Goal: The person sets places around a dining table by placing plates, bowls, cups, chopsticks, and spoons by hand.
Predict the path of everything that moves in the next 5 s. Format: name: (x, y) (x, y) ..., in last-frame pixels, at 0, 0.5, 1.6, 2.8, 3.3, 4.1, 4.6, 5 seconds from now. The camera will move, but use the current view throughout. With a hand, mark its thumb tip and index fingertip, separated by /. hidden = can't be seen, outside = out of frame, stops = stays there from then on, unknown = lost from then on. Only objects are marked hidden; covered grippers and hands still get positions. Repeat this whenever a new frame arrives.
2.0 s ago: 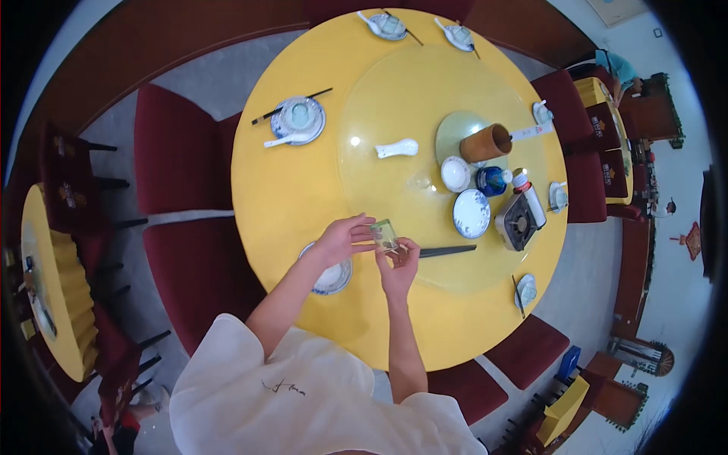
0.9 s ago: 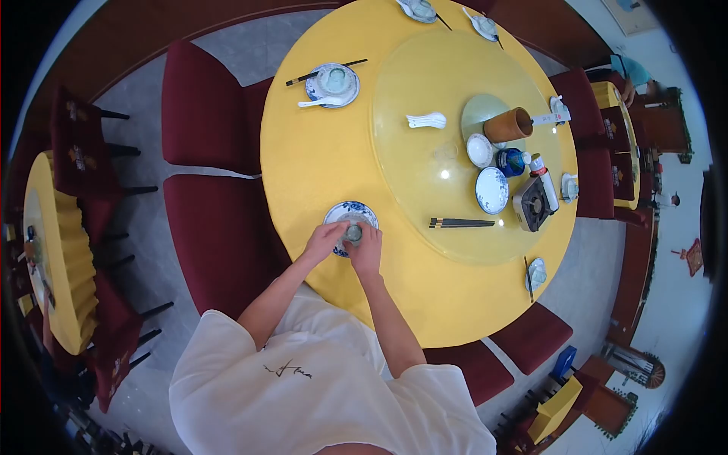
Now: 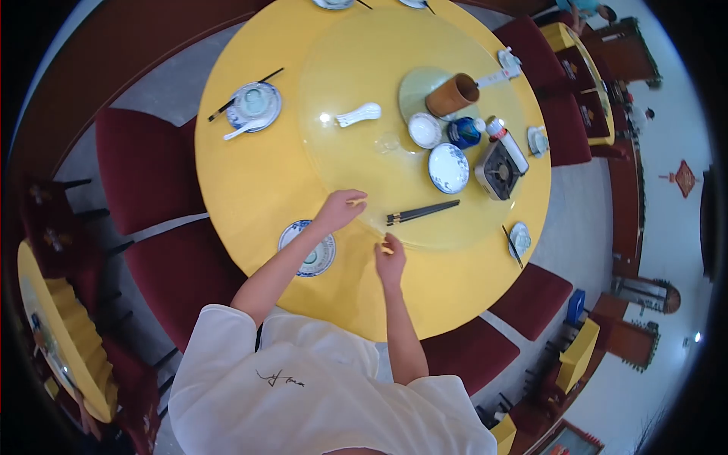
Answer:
pair of black chopsticks: (423, 210) (427, 209) (427, 207) (300, 239) (292, 235) (298, 233) stops
left hand: (365, 205)/(365, 196) (399, 215)/(399, 212) (396, 219)/(400, 214) (267, 262)/(271, 258) (265, 258)/(266, 254) (268, 260)/(269, 256) stops
right hand: (377, 244)/(387, 234) (417, 219)/(418, 220) (410, 207)/(409, 220) (333, 213)/(334, 206) (322, 206)/(321, 207) (335, 216)/(336, 222) (339, 225)/(338, 229) (326, 210)/(327, 215)

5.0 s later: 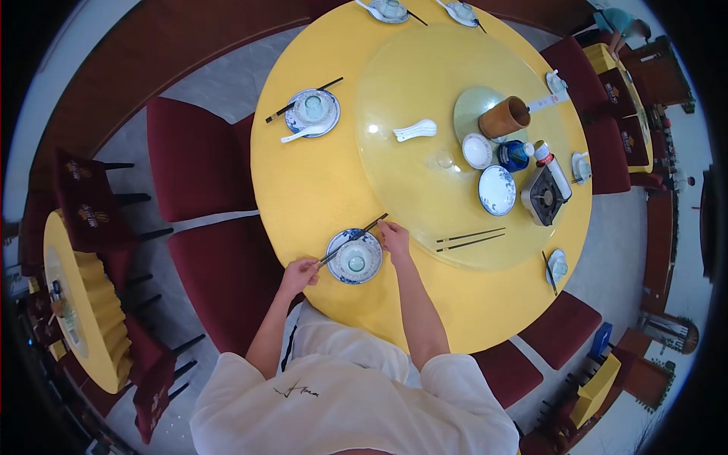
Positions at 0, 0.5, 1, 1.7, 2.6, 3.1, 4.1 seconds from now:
white ceramic soup spoon: (416, 130) (416, 130) (416, 130) (418, 130) (420, 133) (381, 266) (399, 302)
left hand: (316, 266)/(318, 263) (320, 269)/(321, 268) (313, 268)/(312, 268) (409, 133)/(405, 124) (408, 141)/(403, 137) (372, 271)/(376, 275) (404, 298)/(402, 288)
right hand: (379, 221)/(379, 226) (376, 218)/(376, 221) (377, 220)/(378, 224) (408, 281)/(406, 281) (403, 281)/(401, 280) (392, 271)/(387, 261) (407, 312)/(405, 303)

